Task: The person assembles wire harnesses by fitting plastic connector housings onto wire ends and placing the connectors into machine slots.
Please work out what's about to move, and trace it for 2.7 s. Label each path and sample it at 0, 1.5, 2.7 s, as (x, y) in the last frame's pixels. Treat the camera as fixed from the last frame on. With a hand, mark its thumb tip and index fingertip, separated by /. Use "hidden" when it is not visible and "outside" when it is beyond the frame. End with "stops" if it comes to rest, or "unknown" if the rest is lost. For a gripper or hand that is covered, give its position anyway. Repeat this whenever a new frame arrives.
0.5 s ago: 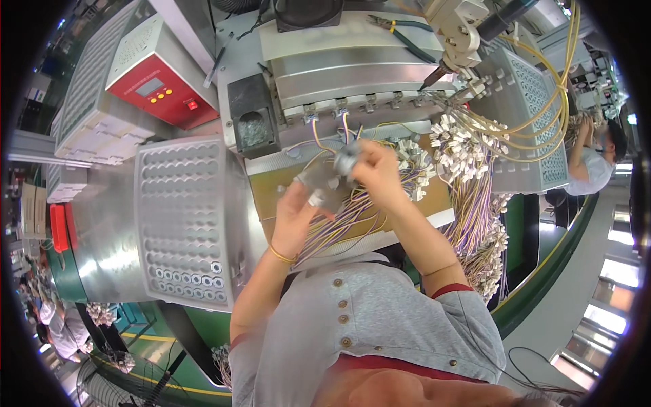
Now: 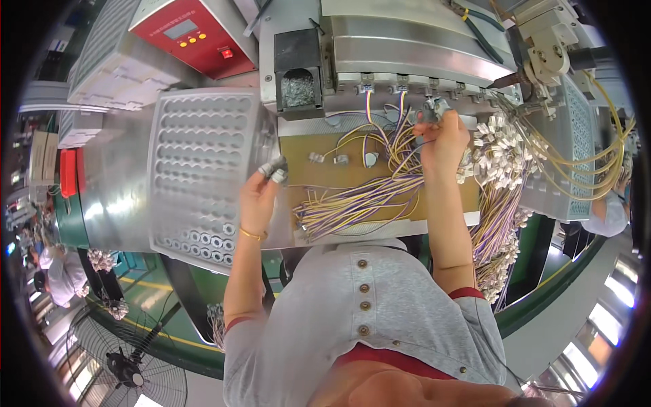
wire harness with grey connector and purple-yellow wires: (434, 108) (434, 93) (434, 93)
bunch of grey plastic connector housings: (274, 169) (286, 185) (348, 169)
wire harness with grey connector end: (371, 159) (354, 173) (382, 166)
left hand: (283, 175)/(282, 159) (288, 193)/(284, 169) (354, 177)/(359, 164)
right hand: (443, 108)/(433, 106) (353, 186)/(358, 185) (511, 112)/(517, 107)

